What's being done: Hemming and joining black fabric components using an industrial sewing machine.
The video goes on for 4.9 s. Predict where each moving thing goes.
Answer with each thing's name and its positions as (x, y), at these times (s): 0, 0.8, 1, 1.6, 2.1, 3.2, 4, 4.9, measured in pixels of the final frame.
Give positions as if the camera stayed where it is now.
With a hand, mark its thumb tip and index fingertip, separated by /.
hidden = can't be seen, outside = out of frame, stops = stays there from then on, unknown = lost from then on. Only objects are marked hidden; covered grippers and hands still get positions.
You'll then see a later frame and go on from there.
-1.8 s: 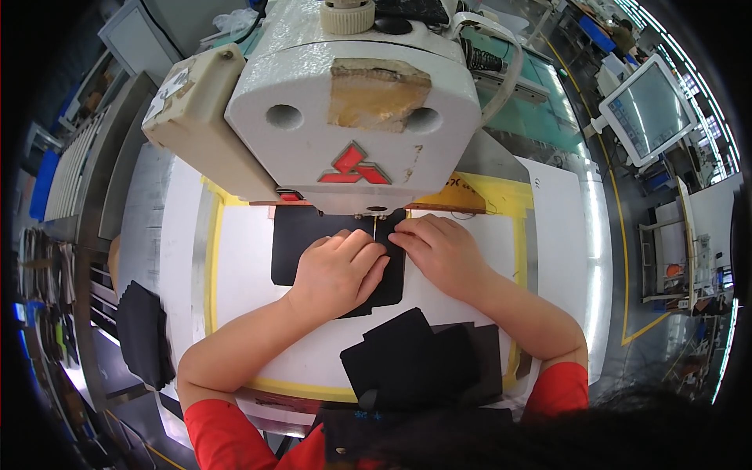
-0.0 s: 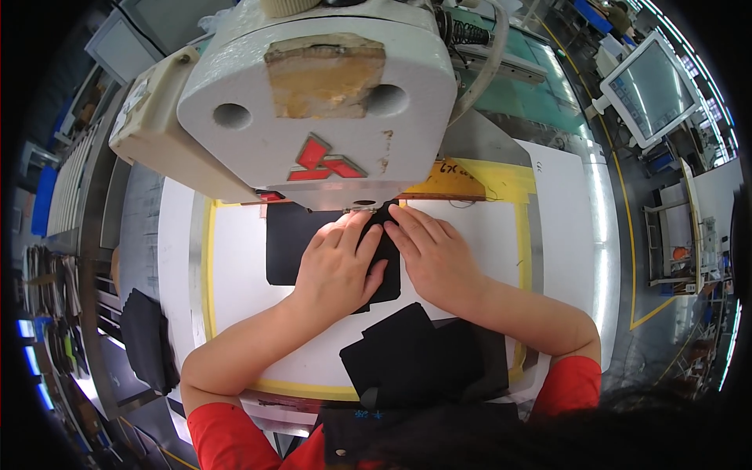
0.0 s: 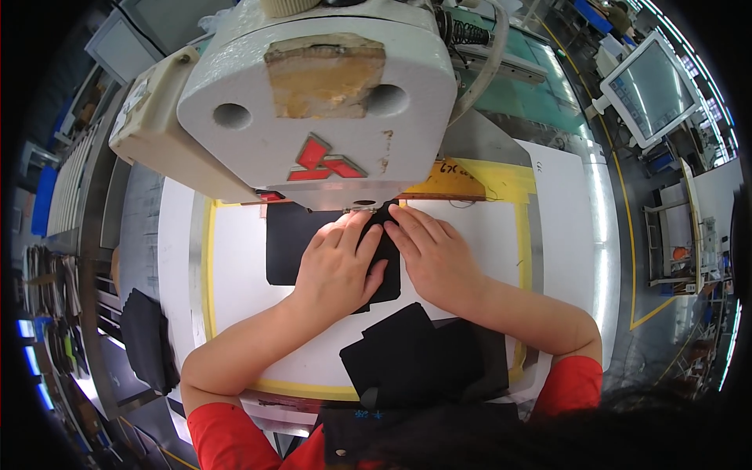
black fabric panel: (331, 251) (327, 252) (330, 252) (327, 250) (341, 247) (327, 269) (320, 255) (288, 382)
left hand: (376, 264)/(377, 225) (369, 264)/(369, 226) (363, 264)/(368, 227) (340, 245)/(348, 231) (289, 260)/(297, 253) (274, 252)/(286, 247) (306, 394)/(299, 377) (348, 397)/(386, 322)
right hand: (407, 256)/(393, 221) (402, 256)/(384, 225) (399, 257)/(384, 228) (375, 290)/(360, 265) (365, 291)/(350, 264) (345, 345)/(329, 318) (380, 301)/(340, 263) (380, 426)/(354, 418)

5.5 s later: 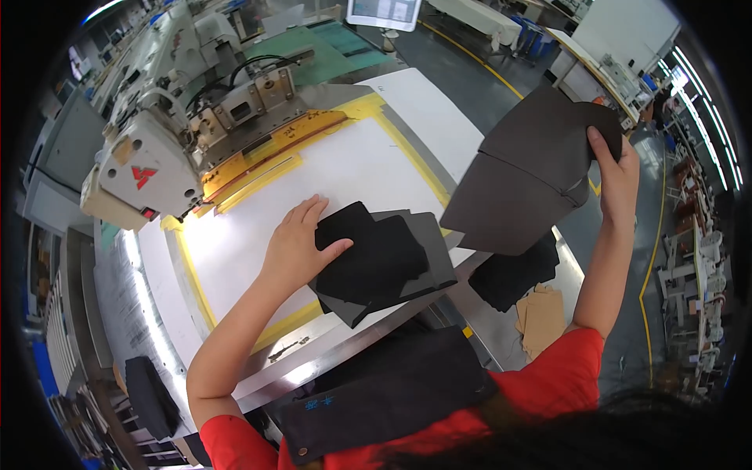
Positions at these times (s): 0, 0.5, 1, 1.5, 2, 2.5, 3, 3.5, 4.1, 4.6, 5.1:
black fabric panel: (529, 170) (580, 186) hidden hidden hidden hidden hidden hidden hidden hidden hidden
stack of black and gray fabric pieces: (378, 261) (369, 285) (284, 321) (280, 314) stops
black notched fabric piece: hidden hidden hidden hidden (152, 389) (151, 392) (152, 391) (152, 390) (184, 304) (209, 292) (253, 205)
left hand: (343, 245)/(322, 199) (345, 275)/(337, 262) (255, 324)/(241, 302) (159, 354)/(143, 350) (161, 382)/(150, 380) (154, 385)/(150, 382) (148, 386)/(151, 384) (153, 384)/(152, 384) (197, 281)/(202, 286) (203, 256)/(198, 258) (219, 244)/(217, 242)
right hand: (591, 125)/(584, 119) (598, 188)/(600, 184) (543, 202)/(542, 199) (293, 206)/(291, 202) (278, 223)/(272, 225) (278, 226)/(272, 226) (280, 224)/(272, 225) (279, 223)/(272, 225) (272, 242)/(244, 237) (231, 252)/(214, 258) (295, 179)/(283, 174)

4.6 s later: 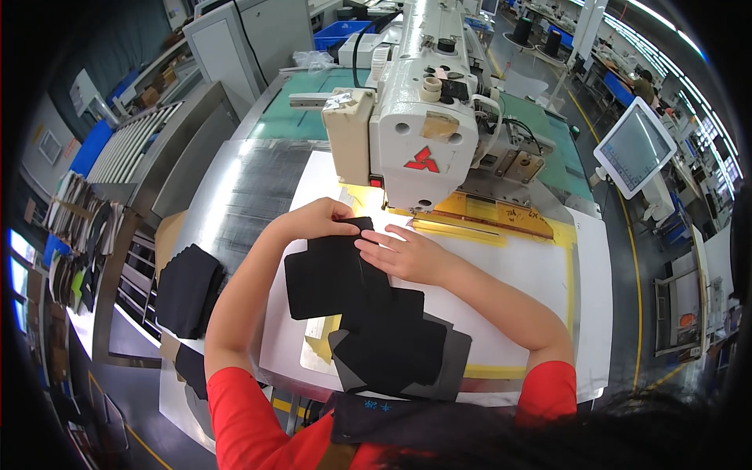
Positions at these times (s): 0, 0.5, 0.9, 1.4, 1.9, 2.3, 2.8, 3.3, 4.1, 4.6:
black notched fabric piece: (335, 270) (436, 237) (457, 235) (451, 233) (460, 229) (462, 227) (463, 226) (456, 225) stops
left hand: (353, 238)/(344, 233) (380, 244)/(381, 241) (446, 275)/(454, 239) (437, 270)/(438, 228) (442, 278)/(443, 231) (442, 271)/(443, 225) (439, 272)/(443, 228) (436, 273)/(436, 233) (434, 272)/(435, 233) (431, 272)/(429, 232)
right hand: (385, 259)/(368, 251) (477, 244)/(472, 233) (475, 271)/(469, 248) (448, 266)/(461, 230) (465, 272)/(479, 236) (469, 273)/(482, 241) stops

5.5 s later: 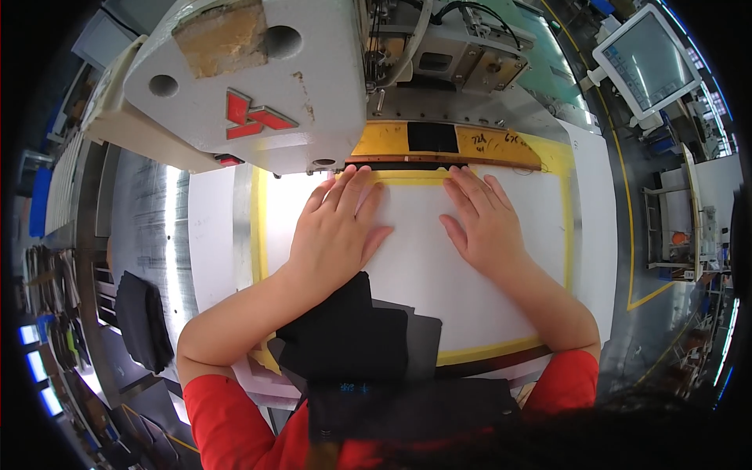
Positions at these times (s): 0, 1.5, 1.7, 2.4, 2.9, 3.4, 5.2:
black tabbed fabric panel: hidden (507, 291) (438, 284) (411, 281) (405, 292) (407, 244) (401, 226)
left hand: (384, 226)/(375, 182) (462, 300)/(475, 288) (413, 257)/(409, 241) (377, 237)/(378, 224) (384, 244)/(378, 216) (354, 226)/(358, 215) (369, 236)/(364, 185)
right hand: (447, 217)/(449, 182) (494, 333)/(507, 343) (448, 357)/(444, 347) (402, 229)/(409, 208) (410, 258)/(398, 231) (411, 202)/(407, 191) (374, 229)/(372, 184)

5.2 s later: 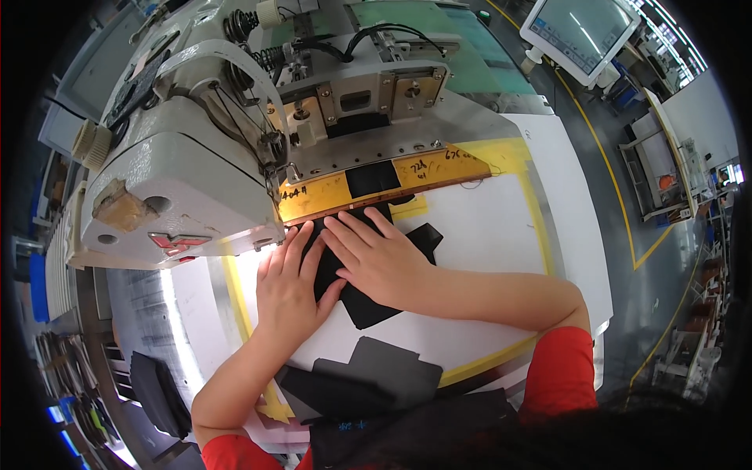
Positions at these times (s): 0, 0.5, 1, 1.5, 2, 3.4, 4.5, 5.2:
black tabbed fabric panel: (367, 266) (362, 263) (363, 262) (361, 262) (360, 263) (327, 259) (324, 261) (301, 276)
left hand: (339, 281)/(321, 236) (343, 286)/(324, 236) (347, 283)/(325, 236) (343, 285)/(324, 236) (337, 285)/(319, 236) (306, 272)/(285, 235) (308, 268)/(297, 255) (352, 268)/(342, 232)
right hand: (343, 273)/(330, 233) (381, 258)/(370, 218) (384, 255)/(377, 216) (385, 255)/(374, 218) (383, 256)/(368, 219) (365, 254)/(353, 237) (385, 225)/(370, 227) (374, 253)/(358, 248)

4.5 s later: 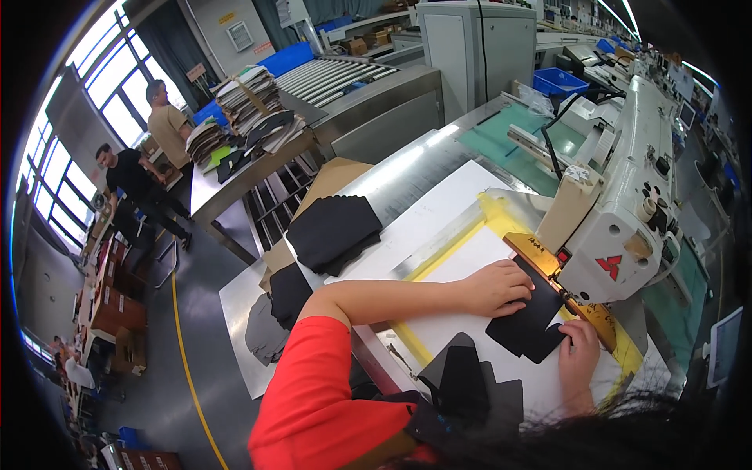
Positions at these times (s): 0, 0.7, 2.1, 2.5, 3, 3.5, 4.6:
left hand: (520, 307)/(526, 296) (538, 334)/(560, 313) (531, 340)/(551, 318) stops
right hand: (568, 337)/(565, 328) (554, 341)/(555, 328) (556, 334)/(556, 320) (555, 338)/(557, 320) stops

